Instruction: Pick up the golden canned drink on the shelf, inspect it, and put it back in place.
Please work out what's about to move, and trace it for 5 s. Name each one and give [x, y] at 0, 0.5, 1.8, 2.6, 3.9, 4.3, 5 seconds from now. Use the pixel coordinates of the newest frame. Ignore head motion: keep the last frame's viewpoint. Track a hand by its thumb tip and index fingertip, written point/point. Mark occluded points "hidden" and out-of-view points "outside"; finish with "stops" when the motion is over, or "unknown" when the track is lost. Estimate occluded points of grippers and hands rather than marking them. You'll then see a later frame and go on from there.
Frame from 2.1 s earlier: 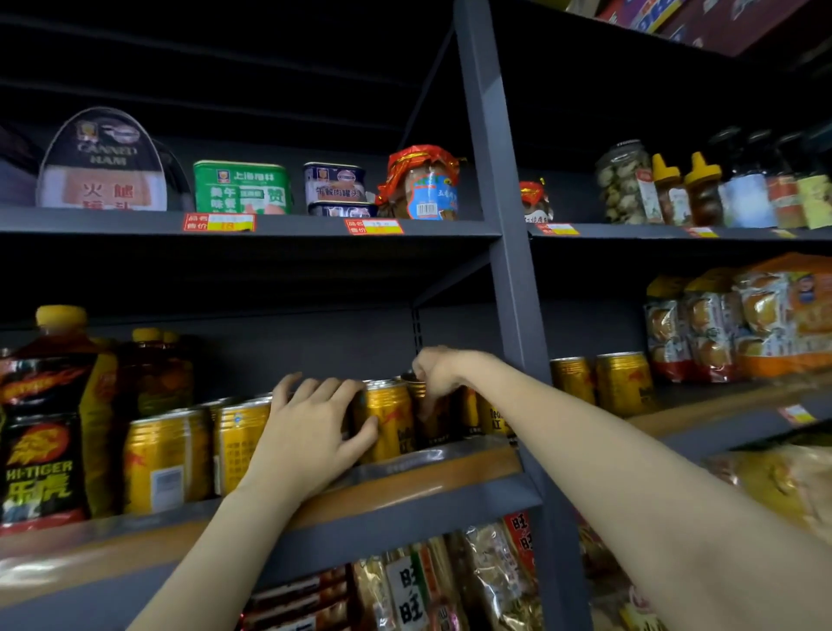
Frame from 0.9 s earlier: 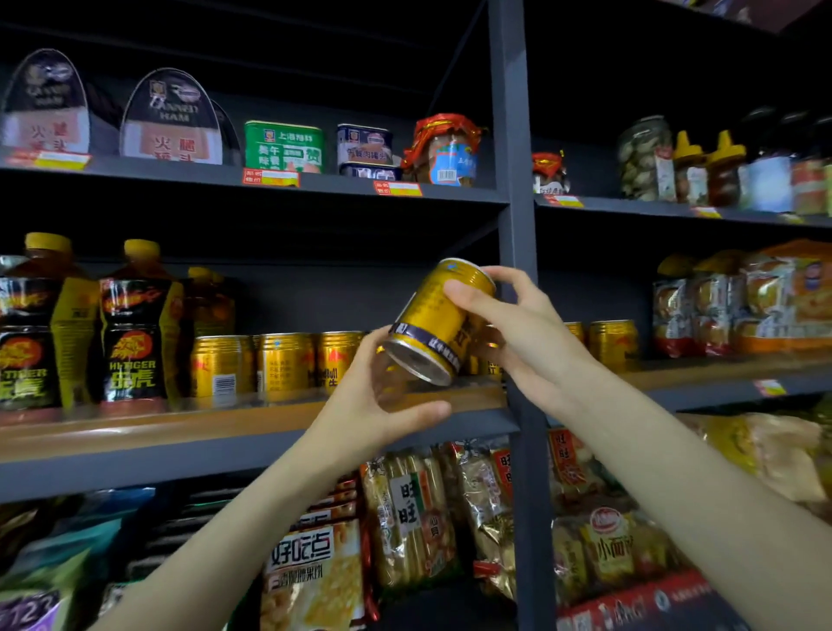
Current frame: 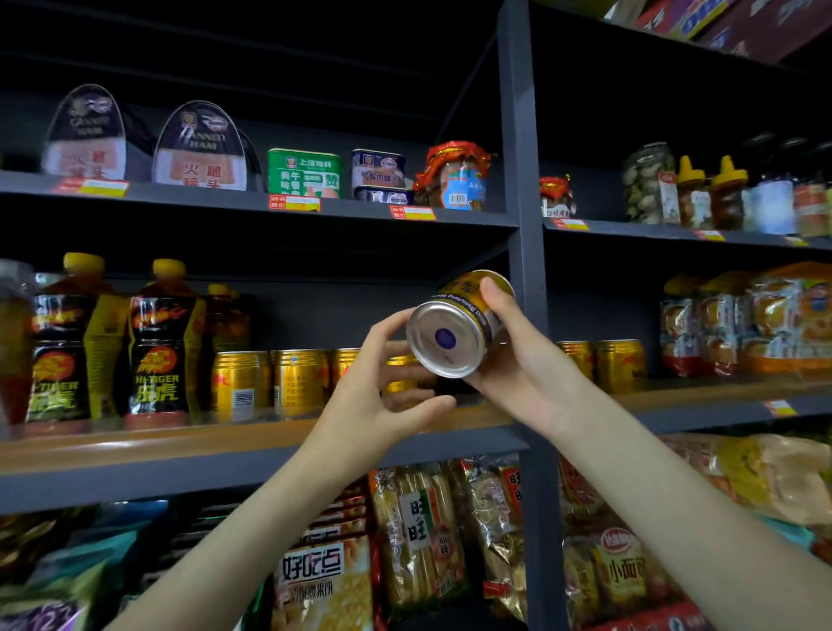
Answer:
golden Red Bull can: [459, 324] [469, 305] [469, 344] [610, 321] [592, 366] stops
left hand: [458, 401]/[431, 312] [449, 361]/[430, 326] [463, 375]/[437, 308] [531, 348]/[518, 304] [424, 322]/[418, 303] [400, 337]/[404, 319] [415, 339]/[410, 342]
right hand: [478, 289]/[452, 297] [453, 316]/[482, 272] [510, 333]/[488, 330] [586, 347]/[636, 278] [440, 301]/[428, 276] [426, 337]/[413, 318] [433, 342]/[433, 336]

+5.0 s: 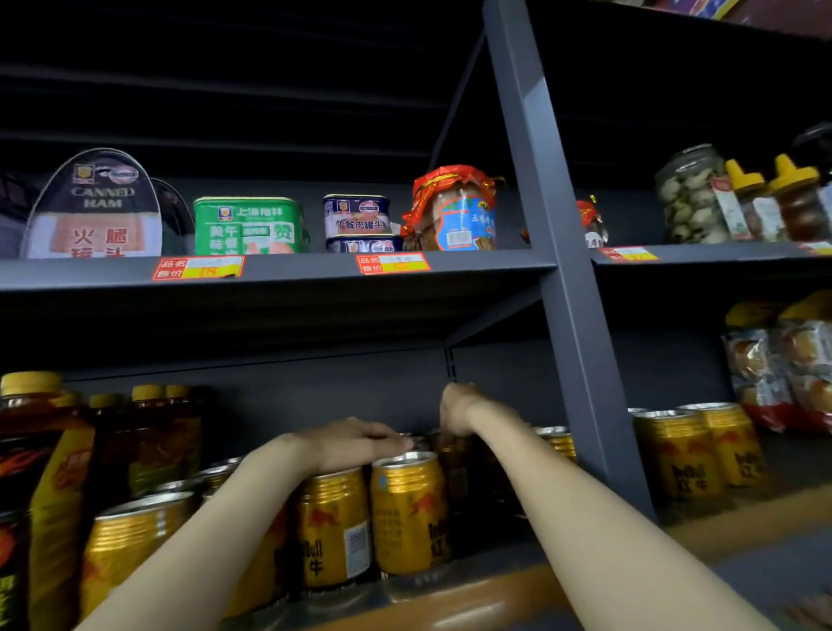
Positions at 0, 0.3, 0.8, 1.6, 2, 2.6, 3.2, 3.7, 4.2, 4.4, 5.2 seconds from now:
golden Red Bull can: [452, 464] [472, 484] [484, 462] outside outside hidden hidden hidden hidden hidden hidden
left hand: [418, 436]/[413, 436] [416, 433]/[410, 434] [429, 484]/[420, 441] outside/[469, 510] outside/[426, 547] unknown
right hand: [445, 426]/[445, 416] [451, 452]/[451, 425] [454, 458]/[467, 411] [600, 538]/[573, 436] [555, 559]/[539, 523] unknown

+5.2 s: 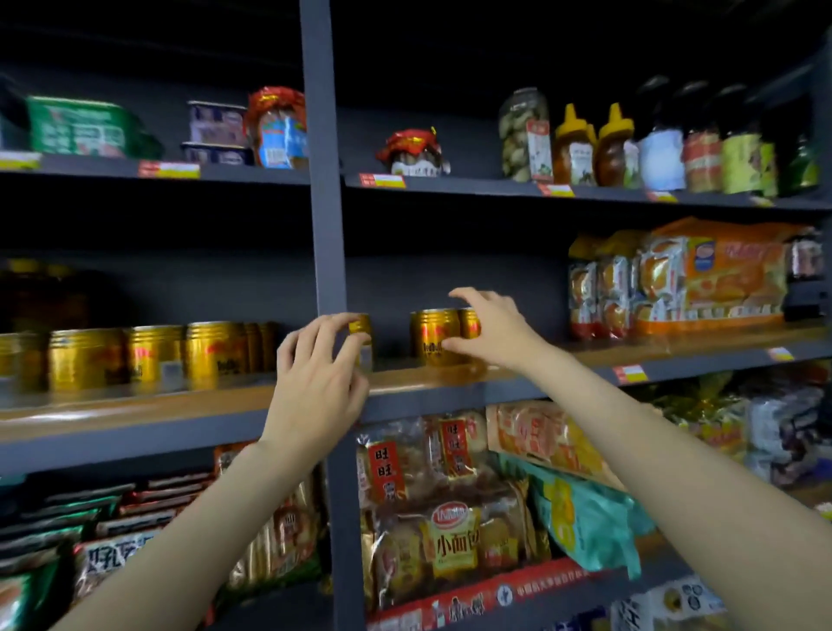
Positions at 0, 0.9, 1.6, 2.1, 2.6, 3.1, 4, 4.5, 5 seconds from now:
golden Red Bull can: [439, 336] [425, 297] [257, 347] [276, 351] [282, 349] [282, 349] [282, 349] hidden hidden
golden Red Bull can: [417, 334] [417, 334] [417, 334] [417, 334] [417, 334] [426, 338] [214, 266] [277, 353] [288, 352]
left hand: [356, 368]/[357, 348] [260, 366]/[281, 341] [189, 358]/[209, 333] [190, 346]/[200, 312] [224, 349]/[231, 325] [255, 346]/[253, 329] [188, 352]/[195, 337] [195, 342]/[207, 308] [196, 354]/[210, 329]
right hand: [439, 338]/[449, 289] [405, 315]/[429, 281] [242, 365]/[264, 322] [293, 331]/[281, 320] [335, 259]/[328, 240] [424, 334]/[428, 297] [191, 237]/[234, 215] [257, 358]/[276, 302] [285, 317]/[260, 281]

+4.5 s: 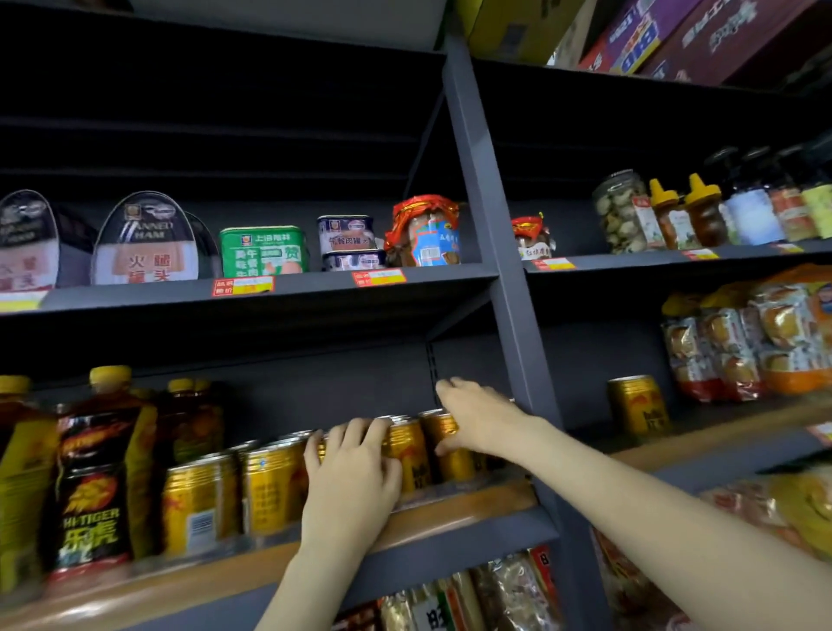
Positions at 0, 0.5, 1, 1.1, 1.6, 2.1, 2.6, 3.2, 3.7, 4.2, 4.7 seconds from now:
golden Red Bull can: [638, 406] [638, 406] [639, 404] [632, 405] [626, 396] [469, 388] [455, 449] [467, 442] stops
golden Red Bull can: [516, 426] [516, 426] [516, 426] [516, 426] [516, 426] [516, 426] [516, 426] [516, 426] [540, 419] [626, 369] [712, 376]
left hand: [389, 443]/[388, 404] [387, 457]/[388, 426] [463, 438]/[435, 427] [460, 435]/[431, 426] [438, 434]/[410, 424] [382, 471]/[368, 447] [382, 473]/[370, 455] [386, 473]/[377, 443] [580, 444]/[519, 386] [579, 449]/[514, 419] [725, 411]/[644, 378]
right hand: [436, 454]/[436, 390] [475, 406]/[441, 370] [632, 401]/[627, 361] [628, 414]/[623, 371] [613, 400]/[632, 369] [448, 408]/[463, 348] [460, 462]/[441, 402] [517, 381]/[503, 347] [540, 443]/[511, 397] [606, 360]/[611, 333] [667, 360]/[651, 347]

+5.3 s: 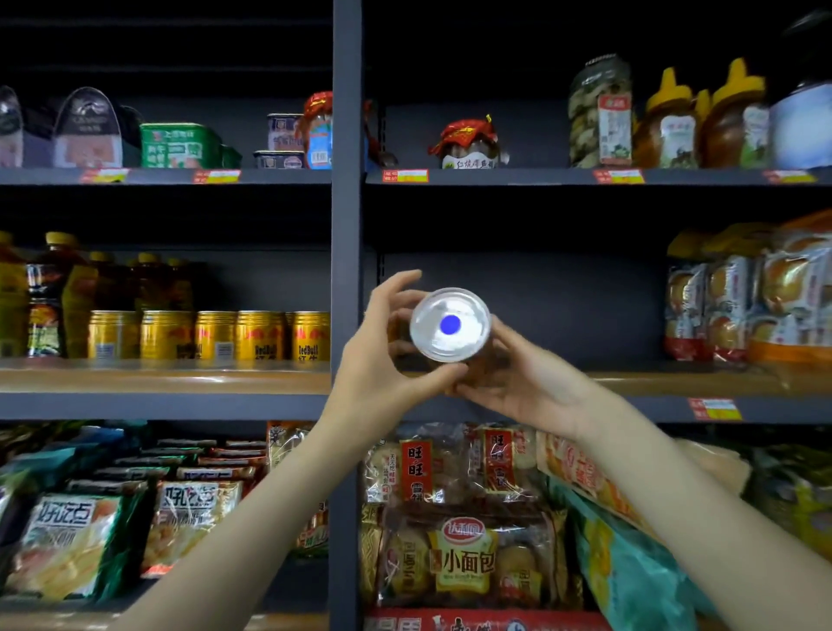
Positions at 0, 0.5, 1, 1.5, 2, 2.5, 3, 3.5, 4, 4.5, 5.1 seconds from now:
golden Red Bull can: [452, 327] [464, 326] [451, 316] [487, 304] [507, 292] [516, 337] [529, 341] stops
golden Red Bull can: [390, 329] [390, 329] [390, 329] [390, 329] [390, 329] [390, 329] [387, 331] [504, 297] [485, 307] [502, 319] [500, 323]
left hand: [466, 368]/[423, 277] [458, 377]/[440, 302] [459, 368]/[437, 293] [411, 338]/[409, 289] [382, 306]/[383, 259] [371, 302]/[359, 244] [379, 295]/[364, 253] [395, 301]/[379, 255] [476, 363]/[447, 307] [457, 340]/[442, 301] [489, 370]/[467, 285]
right hand: [478, 319]/[452, 342] [498, 296]/[484, 304] [481, 329]/[473, 292] [459, 353]/[483, 256] [511, 262]/[506, 269] [495, 332]/[527, 303] [360, 323]/[374, 315] [477, 295]/[485, 264] [486, 292]/[482, 288] [500, 281]/[485, 307] [511, 306]/[486, 322]

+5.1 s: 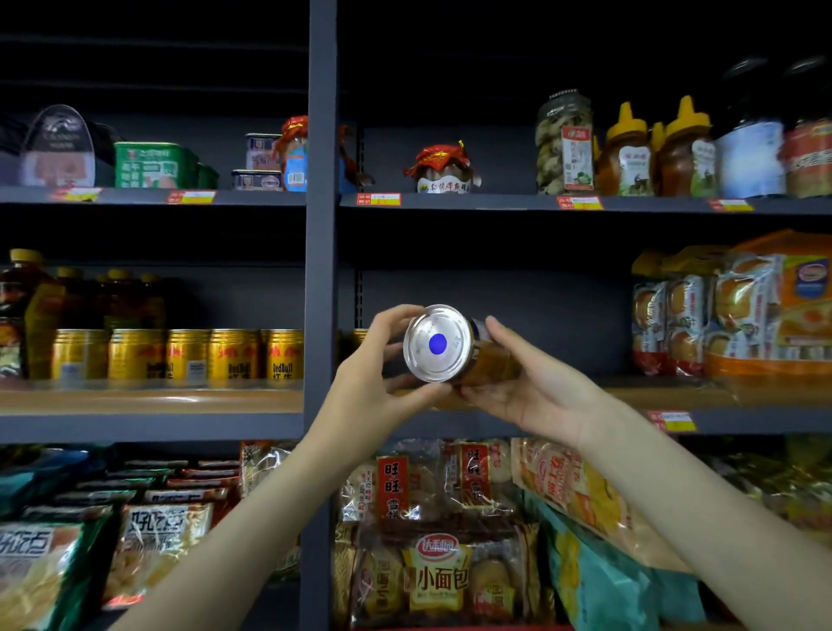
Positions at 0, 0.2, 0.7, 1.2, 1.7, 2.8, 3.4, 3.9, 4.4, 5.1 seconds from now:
golden Red Bull can: [458, 346] [467, 336] [464, 331] [471, 322] [455, 352] [462, 358] hidden hidden hidden hidden
golden Red Bull can: [361, 338] [361, 338] [361, 338] [361, 338] [361, 338] [435, 320] [478, 344] [461, 344] [486, 342] [485, 359]
left hand: [455, 388]/[433, 307] [441, 363]/[431, 328] [430, 371]/[405, 347] [365, 327]/[357, 272] [345, 327]/[338, 267] [351, 327]/[342, 269] [463, 404]/[434, 324] [476, 394]/[443, 276] [456, 373]/[457, 347] [473, 379]/[454, 292]
right hand: [478, 326]/[455, 340] [488, 322]/[484, 317] [460, 349]/[490, 281] [446, 324]/[478, 257] [433, 341]/[457, 325] [430, 331]/[430, 272] [483, 362]/[501, 296] [514, 337]/[460, 365] [524, 338]/[517, 325] [512, 350]/[495, 336]

